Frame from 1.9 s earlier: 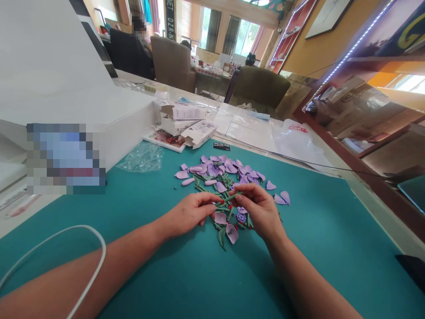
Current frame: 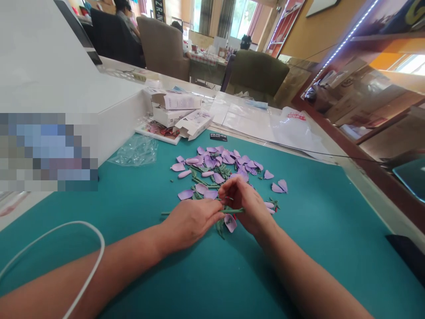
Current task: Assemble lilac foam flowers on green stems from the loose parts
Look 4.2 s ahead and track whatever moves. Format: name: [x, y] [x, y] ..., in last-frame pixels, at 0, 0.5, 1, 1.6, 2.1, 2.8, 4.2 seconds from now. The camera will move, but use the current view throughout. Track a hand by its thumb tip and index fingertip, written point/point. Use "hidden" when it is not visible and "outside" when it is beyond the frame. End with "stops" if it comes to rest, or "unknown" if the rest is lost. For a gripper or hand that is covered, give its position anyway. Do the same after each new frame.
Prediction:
long green flower stem: [203, 212] [200, 216] [194, 204] [186, 201] [181, 193] [181, 194] [191, 199]
short green stem segment: [234, 211] [233, 217] [228, 200] hidden hidden hidden hidden
small green connector: hidden hidden [276, 205] [272, 203] [224, 182] [216, 190] hidden
left hand: [224, 214]/[220, 219] [227, 219]/[223, 224] [219, 205]/[222, 204] [214, 200]/[221, 195] [210, 191]/[218, 187] [211, 193]/[213, 194] [213, 193]/[211, 204]
right hand: [239, 175]/[226, 189] [238, 180]/[226, 194] [282, 205]/[279, 207] [278, 204]/[271, 206] [227, 183]/[226, 184] [221, 190]/[219, 193] [231, 186]/[227, 191]

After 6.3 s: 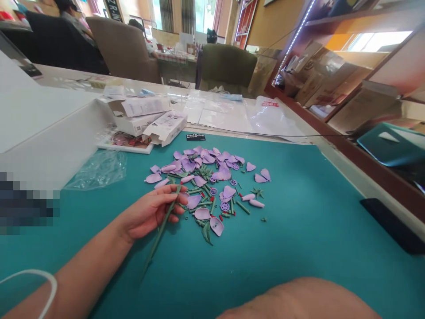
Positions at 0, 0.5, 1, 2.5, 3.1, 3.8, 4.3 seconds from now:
long green flower stem: [163, 229] [163, 229] [164, 228] [155, 216] [154, 221] [149, 227] [145, 229]
left hand: [180, 196]/[184, 191] [182, 196]/[186, 191] [183, 197]/[188, 191] [186, 202]/[192, 200] [187, 206]/[191, 214] [183, 205]/[192, 208] [182, 206]/[189, 216]

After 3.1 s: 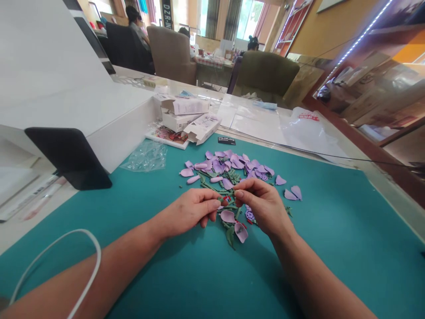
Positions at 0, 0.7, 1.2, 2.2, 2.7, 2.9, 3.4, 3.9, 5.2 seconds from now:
long green flower stem: [193, 210] [186, 214] [184, 215] [183, 209] [181, 209] [177, 209] [177, 211] [179, 209] [185, 209]
small green collar piece: hidden hidden hidden hidden hidden hidden [269, 197] [266, 195] [227, 198]
left hand: [223, 204]/[224, 212] [218, 202]/[224, 207] [218, 203]/[221, 213] [220, 202]/[222, 207] [218, 204]/[219, 207] [219, 204]/[216, 210] [218, 204]/[221, 202] [218, 204]/[220, 201] [221, 203]/[225, 202]
right hand: [233, 192]/[235, 191] [228, 199]/[231, 197] [225, 202]/[228, 202] [228, 192]/[225, 199] [221, 203]/[225, 206] [220, 203]/[223, 207] [273, 186]/[268, 188] [271, 195]/[267, 196] [229, 199]/[230, 200]

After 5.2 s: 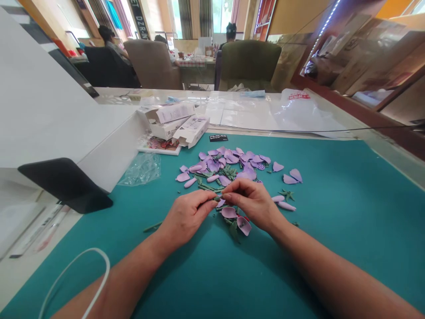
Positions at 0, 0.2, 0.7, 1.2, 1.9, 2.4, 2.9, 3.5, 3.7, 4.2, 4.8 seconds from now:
long green flower stem: [181, 214] [181, 215] [180, 216] [181, 215] [173, 216] [172, 218] [171, 218] [172, 218] [172, 218] [178, 220] [180, 213]
small tan connector pin: hidden hidden hidden hidden hidden hidden hidden hidden hidden [231, 183] [225, 188]
right hand: [221, 197]/[224, 197] [221, 196]/[223, 199] [220, 197]/[223, 201] [227, 186]/[221, 190] [275, 185]/[272, 191] [250, 204]/[244, 211] [247, 186]/[243, 189] [245, 179]/[238, 178] [242, 183]/[238, 182] [233, 182]/[235, 183] [225, 190]/[226, 190]

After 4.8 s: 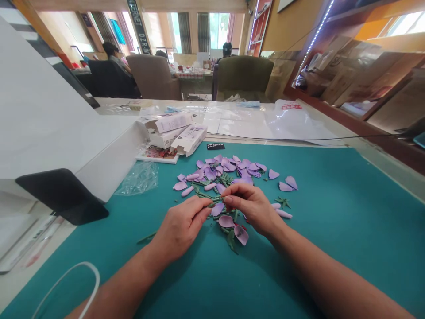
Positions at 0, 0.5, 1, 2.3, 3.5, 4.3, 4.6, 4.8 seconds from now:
long green flower stem: [177, 222] [179, 226] [184, 227] [196, 232] [186, 239] [179, 234] [178, 232] [175, 232]
small tan connector pin: [221, 197] [218, 198] [217, 200] [223, 201] [209, 191] [197, 188] [191, 182] [188, 182]
left hand: [209, 209]/[215, 207] [209, 207]/[215, 210] [214, 207]/[213, 220] [225, 205]/[225, 197] [211, 200]/[207, 194] [197, 188]/[194, 192] [191, 182]/[187, 188] [189, 181]/[184, 187]
right hand: [222, 199]/[223, 199] [220, 196]/[220, 198] [220, 198]/[219, 198] [225, 199]/[229, 203] [240, 221]/[233, 225] [241, 200]/[237, 203] [236, 199]/[233, 202] [240, 193]/[236, 196]

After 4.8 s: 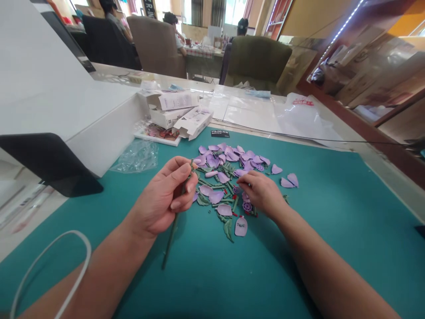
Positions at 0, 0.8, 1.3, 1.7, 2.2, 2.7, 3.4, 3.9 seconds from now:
long green flower stem: [177, 215] [168, 216] [168, 216] [167, 221] [184, 210] [188, 207] [190, 214] [189, 217]
small tan connector pin: [195, 165] [187, 162] [190, 165] [204, 171] [219, 172] [220, 180] [224, 190] hidden
tiny green flower part: hidden hidden hidden hidden hidden hidden [235, 181] [227, 192]
left hand: [196, 163]/[189, 170] [188, 162]/[181, 169] [190, 163]/[185, 169] [202, 168]/[198, 174] [219, 172]/[215, 175] [221, 180]/[218, 183] [225, 192]/[222, 194] [227, 196]/[222, 198]
right hand: [241, 184]/[236, 186] [230, 170]/[226, 171] [223, 169]/[221, 172] [226, 167]/[225, 169] [250, 187]/[243, 187] [243, 203]/[241, 206] [236, 187]/[238, 188] [227, 192]/[233, 195]

